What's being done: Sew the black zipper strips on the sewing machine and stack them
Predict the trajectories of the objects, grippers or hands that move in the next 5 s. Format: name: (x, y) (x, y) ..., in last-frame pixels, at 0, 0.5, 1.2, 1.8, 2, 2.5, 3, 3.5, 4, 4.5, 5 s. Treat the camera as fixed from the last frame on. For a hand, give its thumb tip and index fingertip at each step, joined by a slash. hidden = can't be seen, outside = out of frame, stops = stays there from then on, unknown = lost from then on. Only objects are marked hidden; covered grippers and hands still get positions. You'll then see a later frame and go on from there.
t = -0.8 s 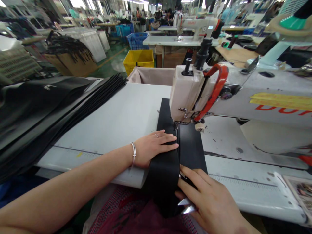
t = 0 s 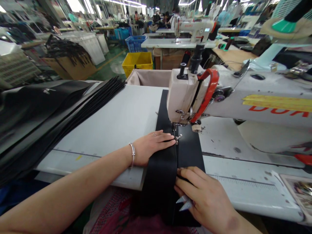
wide black zippered panel: (176, 150) (175, 151) (177, 150) (178, 145) (178, 140) (178, 132) (175, 127) (168, 122) (169, 122) (169, 123) (167, 120)
metal thread snips: (185, 203) hidden hidden (187, 223) (187, 218) (187, 198) (184, 170) (184, 153) (186, 152) (185, 153) (185, 156)
left hand: (160, 161)/(176, 143) (163, 154)/(173, 140) (162, 167)/(180, 153) (157, 166)/(178, 149) (157, 166)/(178, 149) (159, 169)/(178, 150) (167, 160)/(176, 148) (170, 145)/(176, 139) (174, 139)/(176, 139) (175, 140)/(175, 141) (168, 144)/(174, 144)
right hand: (183, 187)/(175, 184) (182, 142)/(179, 141) (184, 123)/(185, 122) (179, 219)/(177, 188) (192, 206)/(177, 186) (188, 184)/(177, 177) (184, 164)/(178, 158) (182, 149)/(178, 146) (182, 147)/(178, 145) (183, 148)/(178, 145) (182, 151)/(177, 144)

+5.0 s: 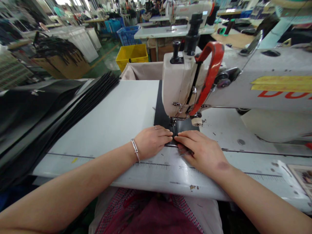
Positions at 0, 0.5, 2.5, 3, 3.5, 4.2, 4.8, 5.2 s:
wide black zippered panel: (165, 115) (160, 105) stops
black leather strip: hidden hidden hidden hidden (121, 144) (130, 166) (143, 168) (165, 173)
black zipper with metal sliders: hidden hidden outside outside hidden (183, 163) (178, 165) (181, 168)
metal thread snips: (185, 151) (183, 141) hidden hidden hidden hidden (181, 158) (186, 150)
left hand: (167, 141)/(174, 139) (167, 133)/(174, 130) unknown
right hand: (183, 147)/(176, 139) (181, 139)/(177, 128) outside unknown

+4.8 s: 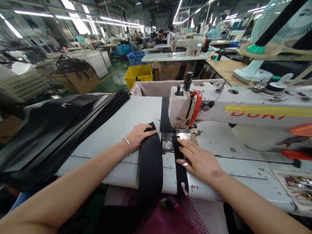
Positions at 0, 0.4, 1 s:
black leather strip: (151, 170) (170, 174) (164, 170)
metal thread snips: (183, 162) (187, 155) (186, 154)
left hand: (151, 141)/(159, 132) (167, 161)/(179, 149) (165, 152)/(177, 147)
right hand: (181, 159)/(179, 150) (184, 152)/(178, 144) (185, 153)/(178, 143)

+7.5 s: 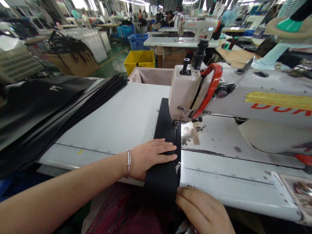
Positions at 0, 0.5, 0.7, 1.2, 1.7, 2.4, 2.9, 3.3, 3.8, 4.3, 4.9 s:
black leather strip: (164, 157) (165, 150) (165, 149) (163, 161) (161, 160) (162, 159) (161, 159) (159, 160) (160, 156) (163, 153) (165, 136)
black zipper with metal sliders: (179, 156) (179, 152) (179, 151) (179, 160) (177, 170) (177, 169) (178, 169) (177, 170) (177, 163) (179, 155) (179, 146)
metal thread snips: (185, 228) (185, 226) (185, 228) (190, 220) (182, 174) (182, 172) (184, 184) (185, 195) (187, 212) (183, 208) (182, 202)
left hand: (155, 178)/(178, 158) (157, 164)/(179, 149) (162, 157)/(178, 142) (159, 212)/(164, 204) (173, 200)/(174, 195) (175, 216)/(170, 203) (175, 217)/(171, 203) (179, 217)/(170, 218) (155, 156)/(173, 145) (155, 164)/(178, 151) (154, 165)/(178, 150)
right hand: (191, 213)/(177, 199) (188, 210)/(173, 196) (189, 212)/(173, 197) (191, 197)/(176, 188) (180, 169)/(180, 168) (183, 166)/(179, 165) (180, 127)/(185, 129) (184, 120)/(186, 123) (192, 206)/(174, 181) (188, 195)/(174, 184) (187, 189)/(175, 181)

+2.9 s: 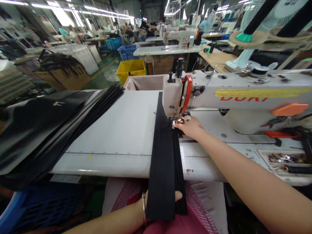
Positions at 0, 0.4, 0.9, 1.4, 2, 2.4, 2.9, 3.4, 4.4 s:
black leather strip: (162, 153) (161, 154) (162, 149) (164, 146) (163, 132) (163, 126) (162, 120) (160, 112) (159, 106)
black zipper with metal sliders: (178, 159) (178, 160) (176, 153) (177, 147) (176, 140) (176, 134) (175, 128) (174, 123) hidden
metal thread snips: (184, 169) (186, 177) (188, 189) (185, 186) (184, 181) (183, 174) (183, 155) (177, 139) hidden
left hand: (180, 196)/(176, 190) (183, 196)/(177, 201) (157, 151)/(170, 139) (158, 158)/(176, 143) (157, 159)/(176, 143) (168, 159)/(176, 143) (168, 153)/(174, 143) (170, 141)/(173, 132) (172, 140)/(172, 131)
right hand: (175, 124)/(180, 125) (178, 118)/(180, 120) (192, 185)/(175, 168) (188, 175)/(176, 170) (186, 171)/(176, 167) (182, 165)/(175, 162) (181, 150)/(176, 147) (178, 137)/(175, 133) (179, 136)/(174, 128)

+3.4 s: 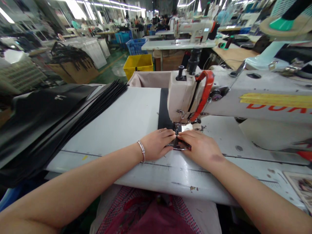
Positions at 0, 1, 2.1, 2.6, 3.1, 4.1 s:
black leather strip: (164, 114) (163, 107) (166, 124) stops
black leather strip: hidden hidden hidden hidden (146, 159) (167, 169)
black zipper with metal sliders: hidden hidden outside outside (224, 222) (185, 180)
right hand: (183, 144)/(179, 139) (183, 142)/(179, 132) outside unknown

